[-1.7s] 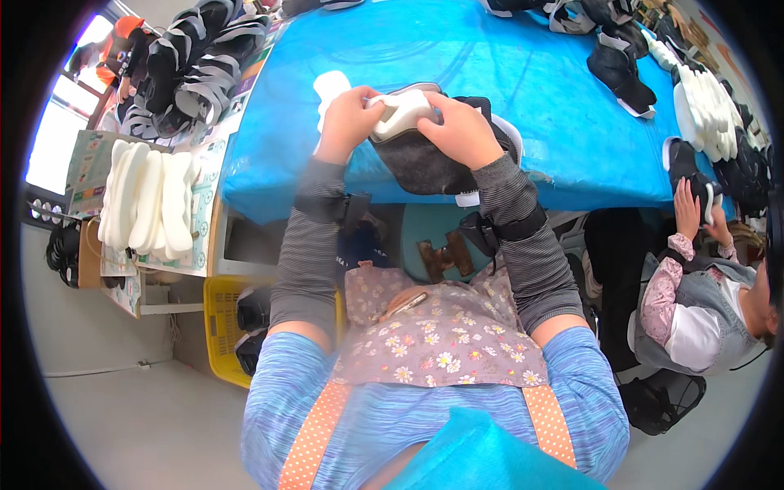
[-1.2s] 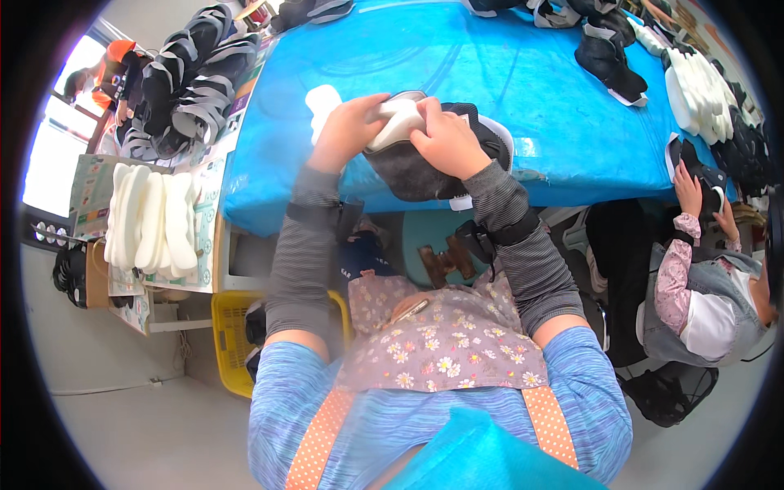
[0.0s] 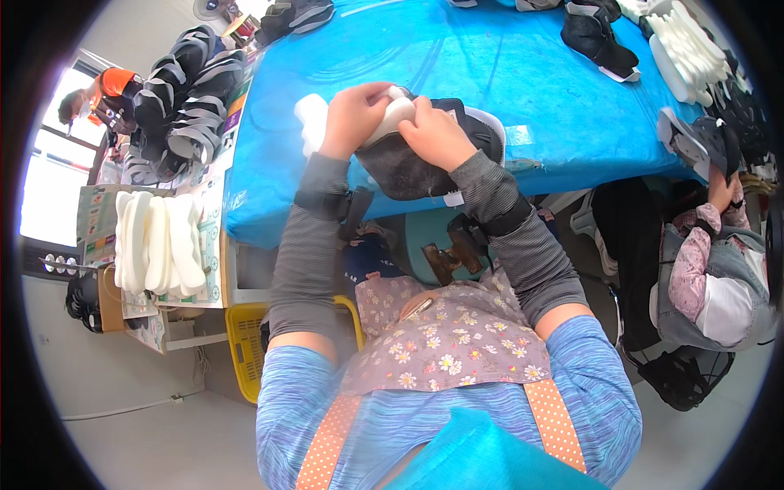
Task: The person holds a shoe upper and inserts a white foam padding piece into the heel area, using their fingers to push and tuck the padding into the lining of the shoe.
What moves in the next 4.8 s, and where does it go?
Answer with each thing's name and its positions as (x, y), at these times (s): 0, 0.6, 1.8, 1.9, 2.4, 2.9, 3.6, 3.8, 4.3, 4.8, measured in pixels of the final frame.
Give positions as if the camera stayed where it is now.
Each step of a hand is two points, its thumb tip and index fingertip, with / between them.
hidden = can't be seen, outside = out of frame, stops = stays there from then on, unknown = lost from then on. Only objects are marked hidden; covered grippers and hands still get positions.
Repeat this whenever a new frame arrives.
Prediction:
black shoe upper with white toe edge: (425, 154) (426, 156) (414, 157) (413, 157) (418, 159) (417, 161) (423, 162) (421, 164) (415, 165) (408, 166)
white foam padding piece: (394, 114) (393, 118) (376, 115) stops
left hand: (386, 97)/(391, 83) (401, 91)/(394, 86) (357, 158)/(361, 132) (356, 157)/(359, 133) (362, 163)/(373, 121) (375, 155)/(370, 115) (391, 141)/(388, 120) (391, 141)/(391, 130) (379, 126)/(380, 118) (367, 126)/(365, 125)
right hand: (405, 122)/(419, 115) (403, 124)/(409, 117) (398, 116)/(394, 98) (398, 117)/(394, 102) (392, 124)/(393, 119) (398, 125)/(395, 118) (403, 137)/(394, 132) (402, 136)/(395, 132) (391, 127)/(392, 124) (388, 141)/(381, 135)

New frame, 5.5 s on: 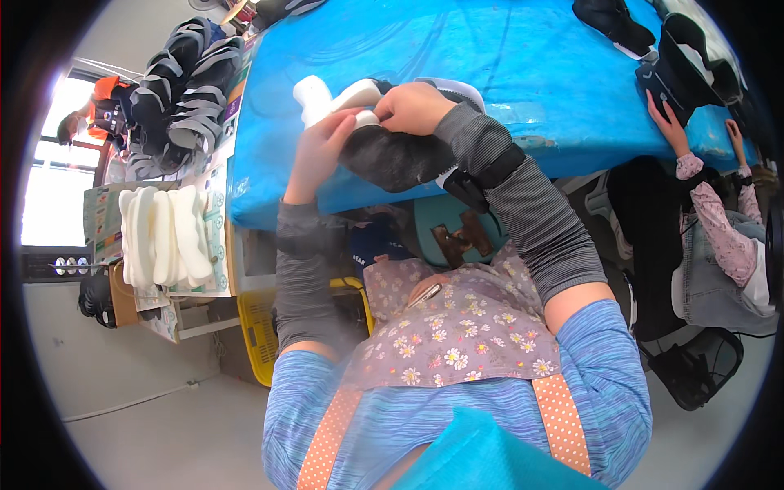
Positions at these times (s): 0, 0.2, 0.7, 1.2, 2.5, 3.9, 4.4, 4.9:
black shoe upper with white toe edge: (401, 151) (398, 157) (400, 158) (398, 159) (413, 141) (440, 170) (424, 136) (452, 178)
white foam padding piece: (358, 100) (347, 110) (345, 113) (344, 113) (343, 139) (359, 141) (360, 146) (360, 150)
left hand: (356, 125)/(361, 113) (356, 146)/(355, 132) (365, 154)/(360, 138) (364, 159)/(364, 145) (374, 175)/(368, 164) (392, 179)/(384, 163) (398, 154)/(383, 138) (275, 148)/(280, 147)
right hand: (381, 126)/(377, 121) (377, 136)/(368, 133) (369, 139)/(372, 134) (370, 146)/(366, 141) (450, 97)/(456, 81) (501, 126)/(480, 130) (483, 149)/(468, 140) (573, 163)/(555, 152)

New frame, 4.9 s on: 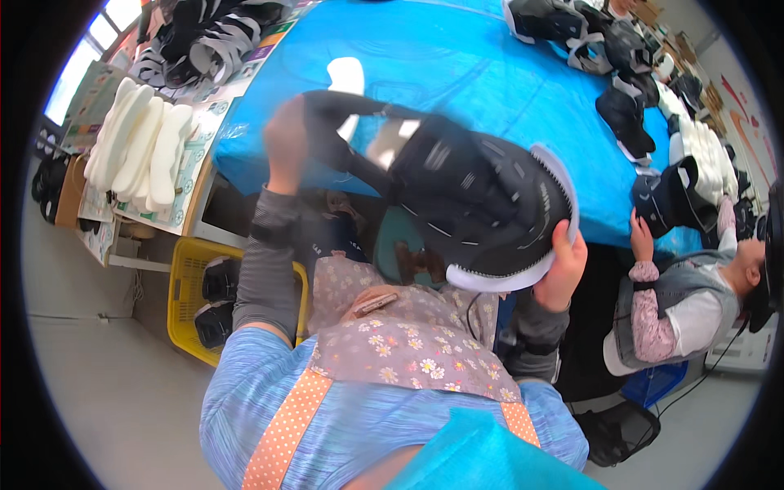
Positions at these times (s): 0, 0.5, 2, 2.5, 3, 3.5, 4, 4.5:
black shoe upper with white toe edge: (459, 196) (451, 209) (492, 168) (496, 174) (481, 211) (486, 215) (471, 212) (434, 235)
white foam padding piece: (390, 141) (432, 252) (434, 162) (454, 152) (445, 168) (441, 174) (436, 211) (404, 223)
left hand: (308, 104)/(307, 107) (371, 146)/(380, 181) (399, 164)/(398, 184) (397, 159)/(383, 200) (415, 193)/(429, 194) (367, 241)/(382, 212) (399, 282)/(424, 247) (394, 264)/(415, 259)
right hand: (560, 218)/(547, 206) (574, 215)/(559, 213) (519, 215)/(530, 200) (477, 233)/(501, 216) (474, 225)/(485, 200) (475, 234)/(474, 225) (449, 268)/(449, 258) (421, 273)/(444, 261)

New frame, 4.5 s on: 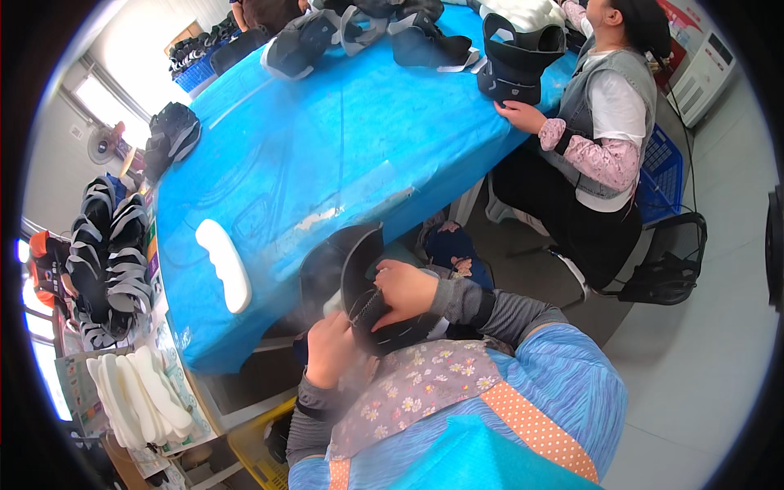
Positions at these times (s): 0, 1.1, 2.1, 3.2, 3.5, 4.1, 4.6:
black shoe upper with white toe edge: (361, 292) (346, 300) (386, 297) (376, 298) (372, 304) (364, 294) (352, 304)
black shoe upper with gray lining: hidden hidden (440, 219) (353, 144) (342, 156) stops
left hand: (352, 338)/(362, 322) (351, 328)/(353, 317) (343, 286)/(340, 286) (343, 291)/(340, 290) (343, 293)/(340, 294) (340, 290)/(336, 290) (353, 314)/(347, 304)
right hand: (381, 324)/(390, 299) (373, 325)/(368, 309) (459, 215)/(476, 191) (392, 136)/(383, 149) (390, 148)/(401, 163) (392, 296)/(392, 290) (371, 323)/(376, 303)

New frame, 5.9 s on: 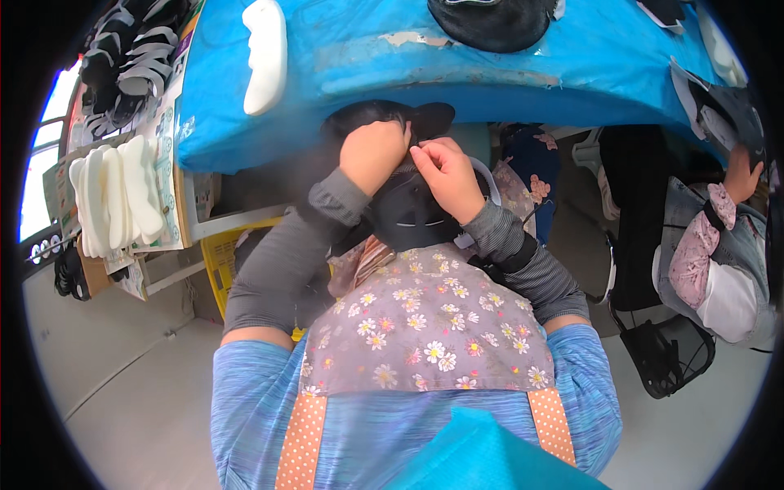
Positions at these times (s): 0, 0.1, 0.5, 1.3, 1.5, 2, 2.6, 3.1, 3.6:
black shoe upper with white toe edge: (407, 184) (405, 181) (403, 186) (417, 184) (417, 186) (419, 184) (432, 178) (413, 157) (422, 170)
left hand: (410, 132)/(392, 144) (405, 131)/(384, 143) (402, 139)/(383, 150) (396, 138)/(372, 155) (392, 148)/(371, 166) (384, 149)/(364, 163) (427, 149)/(404, 156) (399, 121)/(377, 135) (381, 125)/(362, 137)
right hand: (414, 154)/(424, 165) (410, 161)/(422, 171) (406, 160)/(418, 170) (454, 204)/(444, 191) (452, 202)/(445, 184) (453, 201)/(446, 185) (460, 192)/(445, 181) (457, 175)/(443, 165) (462, 187)/(458, 170)

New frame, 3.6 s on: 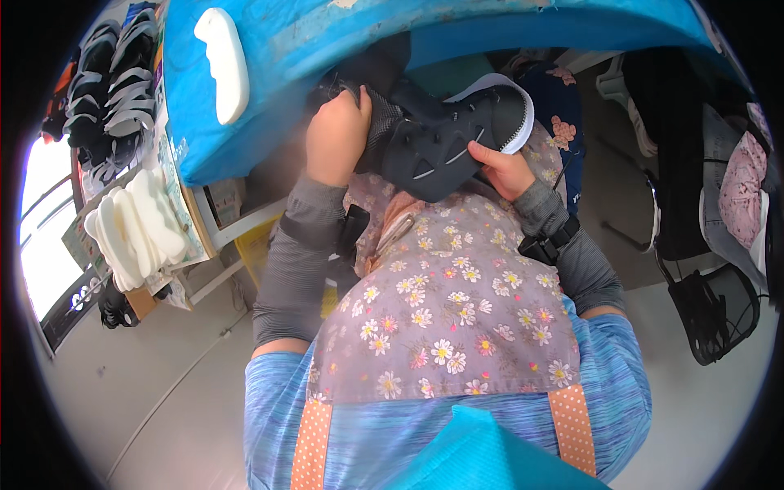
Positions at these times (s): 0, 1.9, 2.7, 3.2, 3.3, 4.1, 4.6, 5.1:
left hand: (366, 95)/(351, 112) (371, 120)/(369, 98) (370, 131)/(373, 95) (363, 121)/(359, 92) (361, 117)/(353, 98) (385, 99)/(381, 115) (367, 118)/(363, 96) (380, 126)/(376, 86)
right hand: (472, 143)/(464, 125) (457, 159)/(433, 147) (460, 160)/(432, 144) (455, 152)/(429, 136) (453, 151)/(427, 136) (459, 150)/(433, 137) (459, 148)/(429, 132) (461, 148)/(431, 128)

